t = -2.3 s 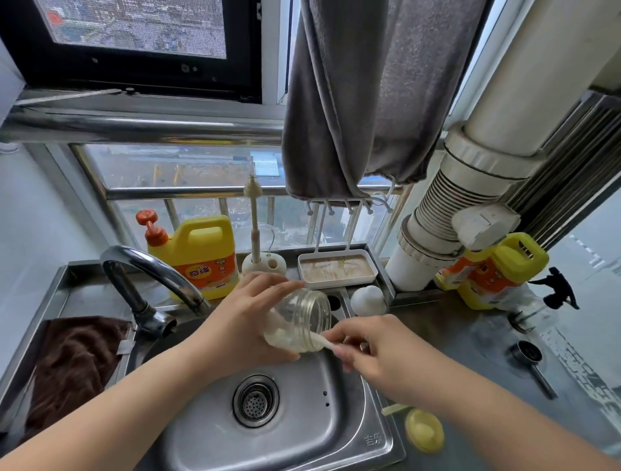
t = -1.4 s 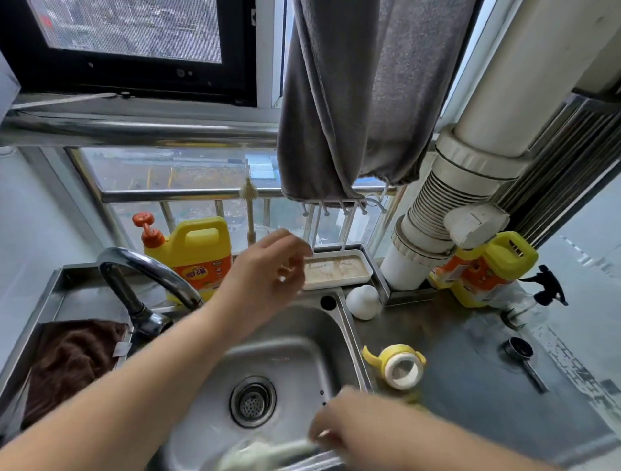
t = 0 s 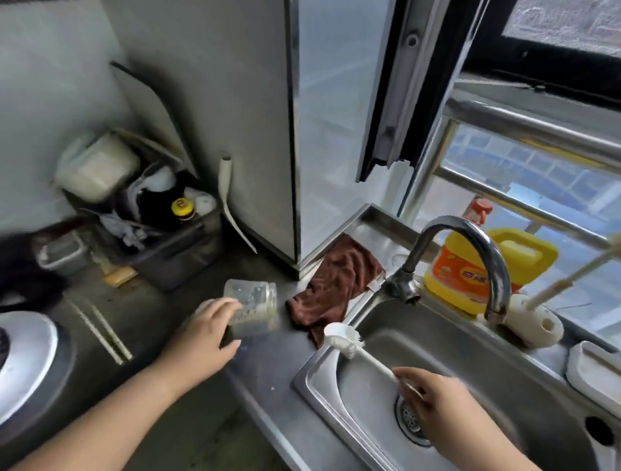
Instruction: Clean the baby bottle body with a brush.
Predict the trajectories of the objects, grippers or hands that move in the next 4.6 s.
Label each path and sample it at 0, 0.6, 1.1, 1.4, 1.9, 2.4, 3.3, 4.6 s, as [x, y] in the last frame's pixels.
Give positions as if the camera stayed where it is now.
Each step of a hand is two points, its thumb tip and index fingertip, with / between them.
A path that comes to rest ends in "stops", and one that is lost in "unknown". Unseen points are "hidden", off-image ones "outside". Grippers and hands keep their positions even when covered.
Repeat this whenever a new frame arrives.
clear baby bottle body: [249, 307] [258, 302] [401, 356] [538, 422] [598, 427] [609, 426] [609, 406] [611, 424]
white long-handled sponge brush: [380, 367] [374, 354] [468, 395] [612, 464] outside outside outside outside
left hand: [234, 348]/[238, 310] [260, 318]/[266, 279] [392, 385]/[425, 327] [527, 468]/[553, 385] [556, 466]/outside [581, 456]/outside [578, 440]/outside [593, 451]/outside
right hand: [395, 388]/[380, 381] [384, 376]/[374, 364] [505, 440]/[479, 407] outside outside outside outside outside

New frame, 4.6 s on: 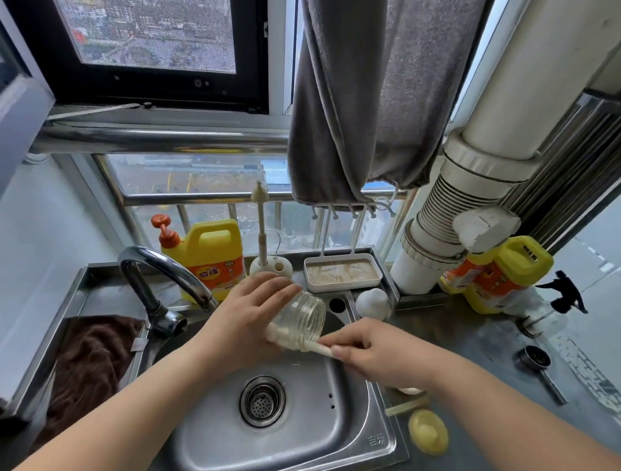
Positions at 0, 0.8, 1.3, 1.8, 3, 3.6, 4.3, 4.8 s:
clear baby bottle body: [294, 320] [273, 332] [261, 371] [182, 400] [266, 353] [294, 347] [287, 343] [275, 342]
white long-handled sponge brush: [328, 352] [313, 325] [294, 392] [205, 424] [296, 374] [336, 342] [323, 379] [325, 338]
left hand: [294, 345]/[296, 289] [266, 366]/[276, 296] [256, 411]/[259, 340] [172, 444]/[172, 363] [263, 402]/[261, 327] [292, 380]/[300, 306] [283, 376]/[295, 310] [274, 375]/[283, 300]
right hand: [327, 345]/[306, 345] [344, 341]/[300, 311] [295, 382]/[277, 386] [216, 418]/[179, 436] [291, 365]/[267, 361] [378, 408]/[334, 360] [314, 369]/[292, 358] [347, 369]/[311, 348]

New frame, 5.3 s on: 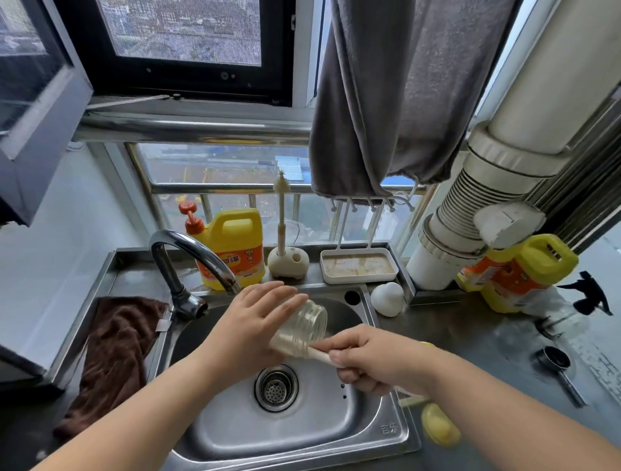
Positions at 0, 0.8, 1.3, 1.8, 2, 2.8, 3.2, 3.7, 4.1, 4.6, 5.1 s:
clear baby bottle body: [296, 326] [309, 332] [306, 331] [308, 327] [307, 327] [306, 326] [290, 328] [192, 386] [160, 439] [210, 387] [258, 352]
white long-handled sponge brush: [331, 359] [344, 337] [367, 330] [362, 368] [376, 329] [380, 325] [363, 356] [266, 373] [196, 417] [243, 373] [282, 341]
left hand: [292, 360]/[304, 294] [296, 365]/[317, 300] [294, 365]/[317, 298] [297, 359]/[320, 296] [294, 363]/[314, 296] [294, 360]/[312, 292] [289, 367]/[290, 297] [218, 418]/[194, 352] outside/[142, 404] [226, 411]/[203, 352] [264, 379]/[260, 312]
right hand: [326, 351]/[300, 344] [366, 358]/[329, 324] [391, 341]/[352, 318] [373, 365]/[349, 357] [410, 368]/[367, 327] [421, 368]/[385, 326] [365, 353]/[348, 352] [296, 397]/[266, 392] [199, 399]/[173, 393] [267, 363]/[218, 355] [288, 337]/[257, 328]

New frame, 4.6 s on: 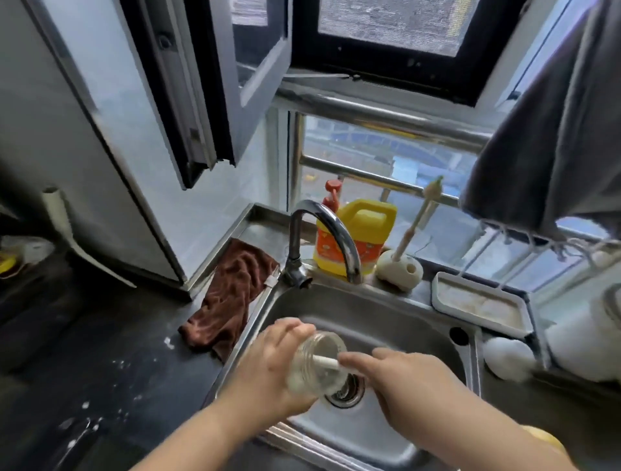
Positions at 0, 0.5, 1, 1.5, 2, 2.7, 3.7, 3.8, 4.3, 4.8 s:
clear baby bottle body: [313, 364] [366, 354] [369, 348] [383, 354] [363, 344] [396, 348] [430, 321] [432, 326] [445, 327] [450, 317]
white long-handled sponge brush: [347, 367] [397, 356] [432, 359] [411, 396] [478, 373] [496, 367] [515, 366] [523, 366] [537, 344] [544, 340]
left hand: [321, 394]/[316, 328] [364, 383]/[381, 316] [361, 380]/[388, 313] [375, 378]/[401, 321] [389, 346]/[378, 324] [416, 350]/[411, 335] [453, 322]/[434, 317] [454, 346]/[444, 326] [464, 341]/[456, 321] [451, 316]/[466, 314]
right hand: [373, 370]/[329, 338] [405, 356]/[374, 331] [461, 414]/[409, 355] [419, 393]/[385, 369] [513, 402]/[487, 357] [526, 404]/[504, 358] [537, 408]/[524, 363] [540, 402]/[531, 357] [567, 382]/[555, 339] [576, 383]/[562, 335]

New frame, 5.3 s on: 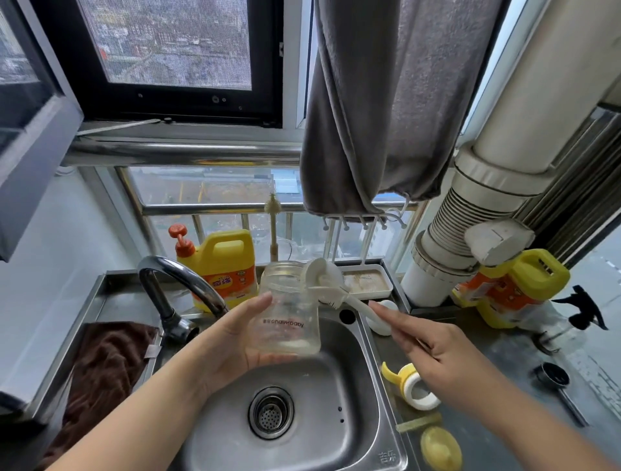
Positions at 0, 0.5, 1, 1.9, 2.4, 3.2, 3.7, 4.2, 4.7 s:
clear baby bottle body: [285, 311] [282, 316] [289, 317] [285, 304] [290, 301] [296, 297] [291, 288] [300, 293] [308, 297]
white long-handled sponge brush: [361, 308] [374, 313] [365, 303] [369, 323] [372, 309] [376, 304] [351, 309] [363, 316] [389, 298]
left hand: [284, 307]/[303, 302] [281, 319]/[296, 301] [288, 319]/[305, 304] [283, 301]/[303, 293] [279, 296]/[304, 301] [291, 303]/[307, 283] [282, 294]/[309, 281] [290, 288]/[306, 283] [309, 304]/[318, 282]
right hand: [389, 333]/[368, 302] [399, 331]/[376, 303] [394, 327]/[371, 295] [401, 345]/[377, 317] [396, 335]/[378, 305] [402, 331]/[381, 299] [383, 336]/[359, 304] [389, 339]/[366, 309] [414, 325]/[392, 293]

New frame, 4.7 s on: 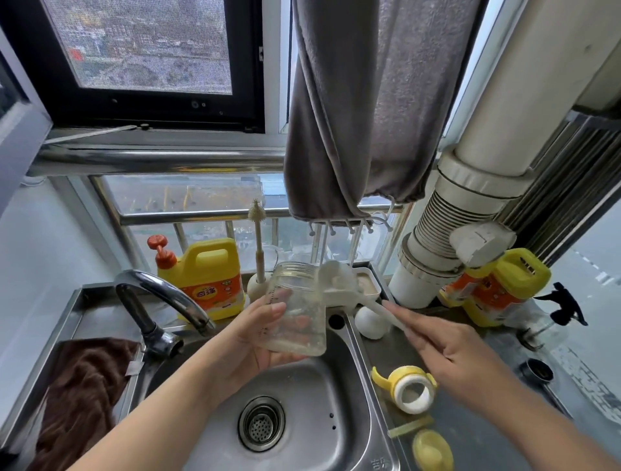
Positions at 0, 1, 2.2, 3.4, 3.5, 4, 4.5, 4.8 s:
clear baby bottle body: [294, 310] [290, 310] [297, 300] [301, 306] [299, 305] [299, 307] [308, 304] [304, 303]
white long-handled sponge brush: [376, 308] [373, 344] [349, 340] [361, 326] [358, 336] [387, 340] [396, 328] [388, 335]
left hand: [294, 319]/[304, 292] [291, 311]/[304, 296] [292, 317]/[310, 292] [307, 321]/[318, 298] [302, 324]/[313, 295] [298, 320]/[311, 294] [298, 317]/[324, 297] [297, 304]/[313, 289]
right hand: [402, 334]/[379, 303] [402, 359]/[375, 331] [382, 359]/[356, 329] [385, 351]/[366, 319] [387, 361]/[364, 326] [409, 365]/[389, 330] [419, 355]/[401, 326] [408, 361]/[393, 326]

